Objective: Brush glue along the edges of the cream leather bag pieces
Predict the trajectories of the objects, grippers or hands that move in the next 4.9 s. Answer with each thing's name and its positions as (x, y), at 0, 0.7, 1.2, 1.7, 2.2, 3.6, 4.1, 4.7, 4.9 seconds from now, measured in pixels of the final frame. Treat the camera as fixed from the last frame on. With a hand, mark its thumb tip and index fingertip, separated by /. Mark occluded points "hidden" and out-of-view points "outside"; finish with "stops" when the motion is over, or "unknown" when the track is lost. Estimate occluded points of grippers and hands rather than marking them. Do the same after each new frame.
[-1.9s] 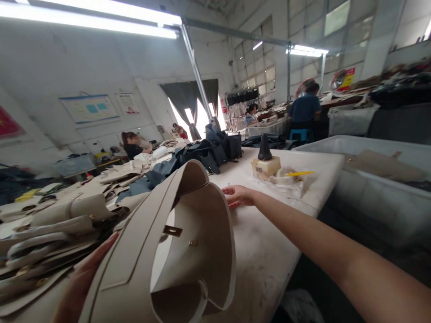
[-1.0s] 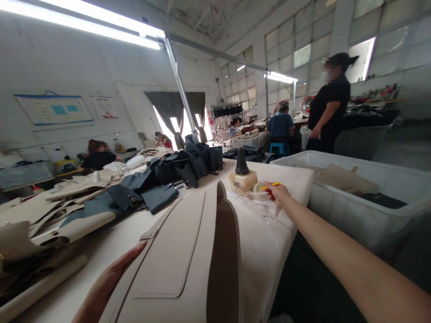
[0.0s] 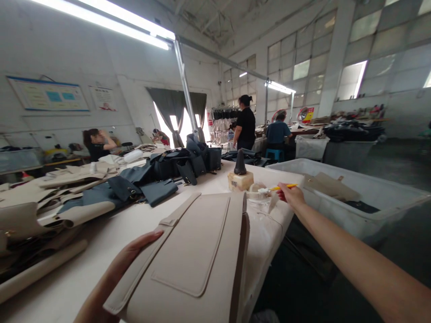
cream leather bag: (192, 253) (200, 266) (205, 270) (204, 271) (205, 271) (204, 265) (205, 271) (205, 268) (205, 267)
yellow glue brush: (279, 188) (302, 263) (277, 304) (277, 253) (279, 257) outside (291, 271) outside (294, 304)
left hand: (166, 235)/(175, 234) (172, 239)/(184, 241) (176, 241)/(190, 244) stops
right hand: (279, 181)/(278, 185) (301, 246)/(297, 246) (272, 282)/(275, 288) (272, 237)/(274, 244) (273, 244)/(274, 246) outside (283, 253)/(282, 257) outside (289, 280)/(285, 282)

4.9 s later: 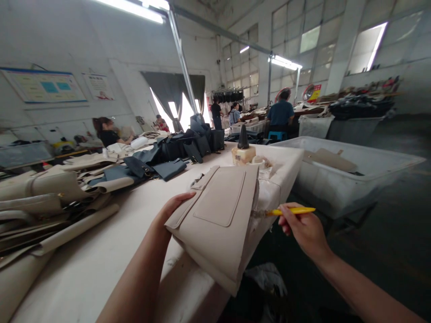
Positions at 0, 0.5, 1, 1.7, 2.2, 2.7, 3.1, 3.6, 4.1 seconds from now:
cream leather bag: (217, 214) (216, 215) (215, 194) (216, 204) (217, 210) (218, 210) (219, 211) (220, 209) (217, 183)
yellow glue brush: (283, 212) (279, 229) (326, 219) (278, 205) (265, 202) (272, 213) (272, 211) (272, 222) (308, 211)
left hand: (194, 197)/(202, 201) (194, 196)/(202, 201) (193, 180)/(197, 178) (189, 201)/(191, 197) (192, 203)/(195, 200) (191, 204)/(195, 200) (190, 204)/(195, 200) (196, 204)/(197, 200) (191, 189)/(190, 184)
right hand: (281, 208)/(279, 213) (276, 221)/(275, 229) (330, 214)/(323, 215) (274, 199)/(275, 214) (261, 194)/(266, 208) (270, 202)/(275, 220) (270, 200)/(273, 214) (272, 209)/(274, 225) (311, 202)/(307, 208)

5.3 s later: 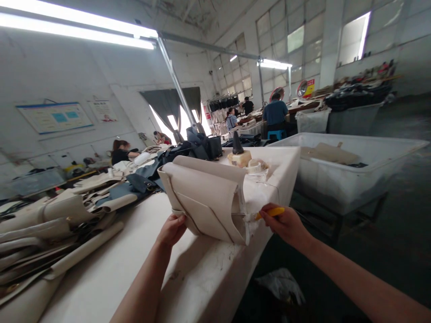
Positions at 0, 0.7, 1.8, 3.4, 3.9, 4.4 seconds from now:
cream leather bag: (205, 199) (207, 203) (207, 205) hidden hidden (214, 197)
yellow glue brush: (264, 214) (266, 219) (265, 239) (263, 200) (269, 199) (301, 204)
right hand: (260, 214)/(261, 220) (262, 213)/(268, 222) (262, 241)/(258, 242) (260, 189)/(262, 197) (265, 189)/(268, 201) (302, 195)/(300, 202)

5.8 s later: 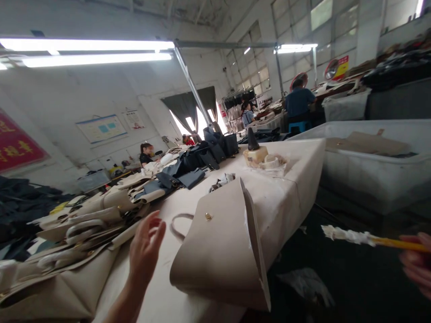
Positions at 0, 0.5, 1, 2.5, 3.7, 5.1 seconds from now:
cream leather bag: (219, 244) hidden hidden (224, 228) (227, 216) (229, 237)
yellow glue brush: hidden (376, 242) (371, 228) (272, 188) (280, 149) (275, 205)

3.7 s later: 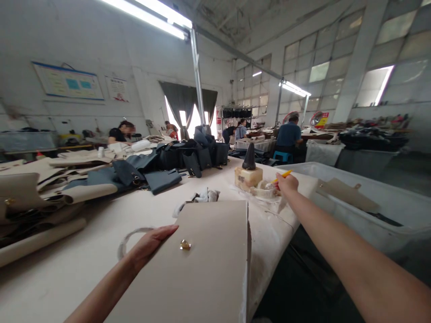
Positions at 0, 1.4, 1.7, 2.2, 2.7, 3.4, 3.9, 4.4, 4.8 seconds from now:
cream leather bag: (195, 265) (188, 308) (190, 305) (188, 303) (185, 301) (180, 292) (180, 294) (181, 298) (185, 303)
yellow glue brush: (279, 179) (286, 286) outside (277, 235) (282, 262) (269, 268) (286, 289) (291, 300) outside
right hand: (277, 173)/(276, 177) (280, 273)/(282, 283) (289, 322)/outside (271, 231)/(272, 235) (277, 264)/(274, 262) (272, 281)/(264, 277) (283, 296)/(279, 294) (287, 287)/(284, 297) outside

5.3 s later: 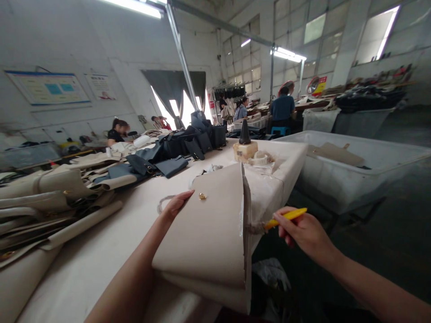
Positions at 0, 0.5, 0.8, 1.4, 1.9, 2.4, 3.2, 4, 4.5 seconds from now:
cream leather bag: (209, 233) (212, 192) (215, 193) (221, 209) (220, 208) (218, 205) (220, 208) (216, 213) (212, 213)
yellow glue brush: (277, 222) (322, 211) (318, 206) (272, 204) (271, 196) (267, 190) (275, 198) stops
left hand: (194, 194)/(201, 196) (198, 150)/(202, 145) (193, 166)/(194, 160) (197, 185)/(202, 174) (195, 186)/(198, 177) (194, 185)/(196, 178) (195, 187)/(198, 180) (189, 195)/(191, 187) (187, 194)/(187, 188)
right hand: (275, 211)/(276, 221) (320, 204)/(314, 208) (316, 199)/(310, 206) (263, 194)/(271, 204) (264, 188)/(269, 199) (264, 183)/(267, 192) (269, 190)/(271, 202) stops

